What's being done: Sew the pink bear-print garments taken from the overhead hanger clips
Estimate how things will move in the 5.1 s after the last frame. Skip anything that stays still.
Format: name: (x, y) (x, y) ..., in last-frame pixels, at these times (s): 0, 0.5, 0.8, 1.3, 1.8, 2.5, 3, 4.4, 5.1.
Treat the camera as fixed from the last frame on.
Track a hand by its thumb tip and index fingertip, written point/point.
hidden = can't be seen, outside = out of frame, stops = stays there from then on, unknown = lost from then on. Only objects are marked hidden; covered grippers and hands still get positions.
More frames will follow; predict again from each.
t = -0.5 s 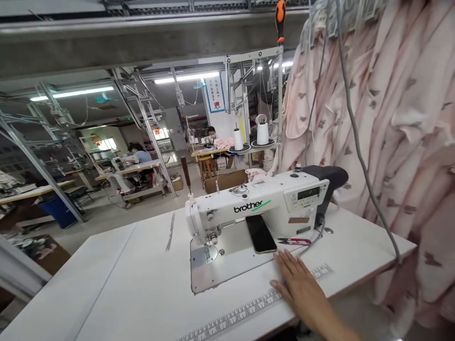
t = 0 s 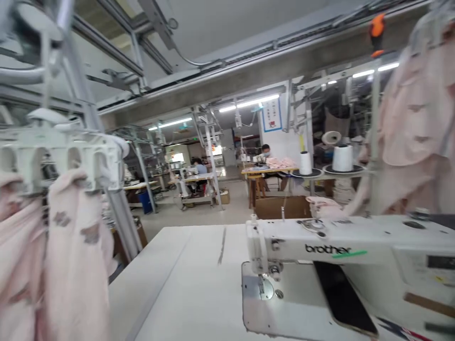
pink bear-print garment: (57, 260) (122, 251) (113, 241) (113, 199) (208, 176) stops
smartphone: (343, 296) (343, 296) (343, 296) (343, 296) (343, 296) (321, 272) (298, 275) (318, 285) (319, 285)

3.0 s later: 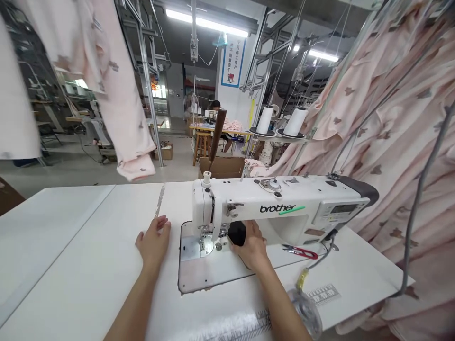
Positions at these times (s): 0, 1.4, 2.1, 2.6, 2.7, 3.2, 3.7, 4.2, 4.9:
smartphone: (238, 233) (255, 239) (255, 239) (255, 239) (254, 239) (254, 239) (253, 241) stops
left hand: (166, 223)/(167, 220) (165, 218)/(167, 219) (163, 219)/(161, 222) (163, 218)/(163, 222) (163, 218)/(163, 223) (164, 218)/(163, 222) (151, 214)/(156, 232) (142, 219)/(147, 238) (144, 219)/(146, 237)
right hand: (236, 245)/(244, 220) (279, 220)/(278, 219) (272, 219)/(273, 219) (272, 219)/(272, 219) (272, 219)/(271, 219) (270, 219)/(270, 219) (268, 221)/(268, 221) (265, 225)/(268, 224) (252, 229)/(258, 222)

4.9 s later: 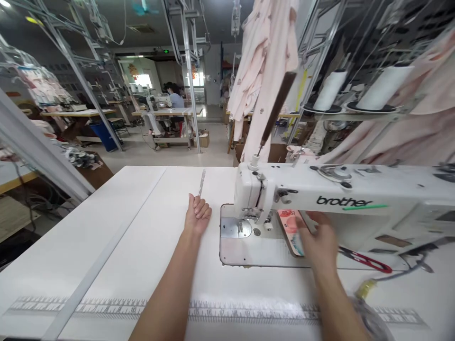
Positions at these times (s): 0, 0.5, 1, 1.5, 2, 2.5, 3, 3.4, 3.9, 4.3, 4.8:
smartphone: (293, 232) (288, 222) (300, 232) stops
red thread snips: (366, 260) (366, 260) (350, 255) (286, 254) (211, 253) (221, 250) stops
left hand: (191, 194)/(193, 208) (195, 191)/(193, 205) (183, 199)/(182, 210) (179, 201)/(180, 213) (188, 215)/(189, 211) (207, 221)/(201, 208) (206, 222)/(196, 206) (208, 224)/(195, 205) stops
right hand: (298, 218)/(305, 213) (294, 224)/(296, 209) (357, 257)/(361, 255) (277, 285)/(272, 276) (206, 235)/(209, 245) (212, 228)/(219, 241) (213, 230)/(221, 242) (212, 230)/(220, 242) (214, 230)/(223, 241) (216, 234)/(228, 245) (216, 235)/(230, 245)

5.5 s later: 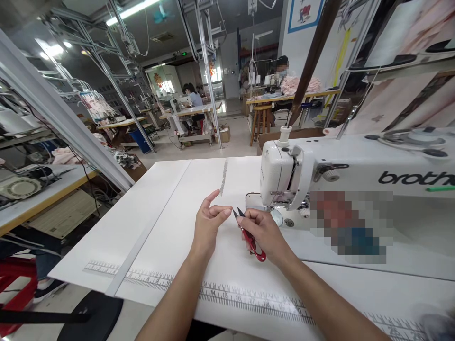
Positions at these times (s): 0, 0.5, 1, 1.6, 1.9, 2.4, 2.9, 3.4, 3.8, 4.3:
right hand: (236, 217)/(247, 229) (238, 215)/(247, 227) (239, 216)/(251, 227) (242, 216)/(253, 227) (241, 220)/(255, 230) (239, 219)/(252, 229) (242, 220)/(254, 229) (242, 221)/(254, 230) (244, 223)/(256, 231) (244, 225)/(258, 235)

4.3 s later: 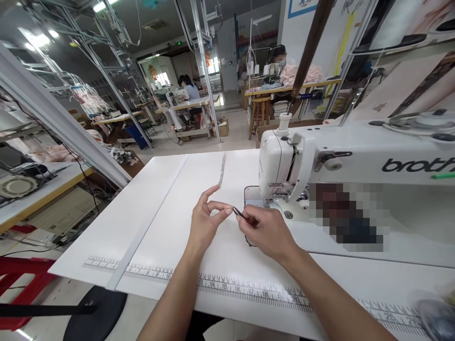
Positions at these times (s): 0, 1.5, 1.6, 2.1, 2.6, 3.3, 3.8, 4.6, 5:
red thread snips: (246, 223) (236, 235) (237, 235) (237, 234) (238, 236) (245, 232) stops
left hand: (231, 207)/(218, 187) (219, 202)/(220, 190) (221, 202)/(220, 190) (223, 203)/(219, 189) (227, 204)/(216, 188) (229, 203)/(217, 187) (225, 203)/(213, 187) (228, 203)/(217, 187) (220, 202)/(210, 183)
right hand: (241, 218)/(256, 227) (227, 214)/(237, 229) (227, 213)/(236, 228) (228, 213)/(236, 228) (232, 209)/(232, 224) (236, 207)/(238, 221) (238, 206)/(243, 221) (235, 209)/(240, 224) (234, 210)/(241, 225)

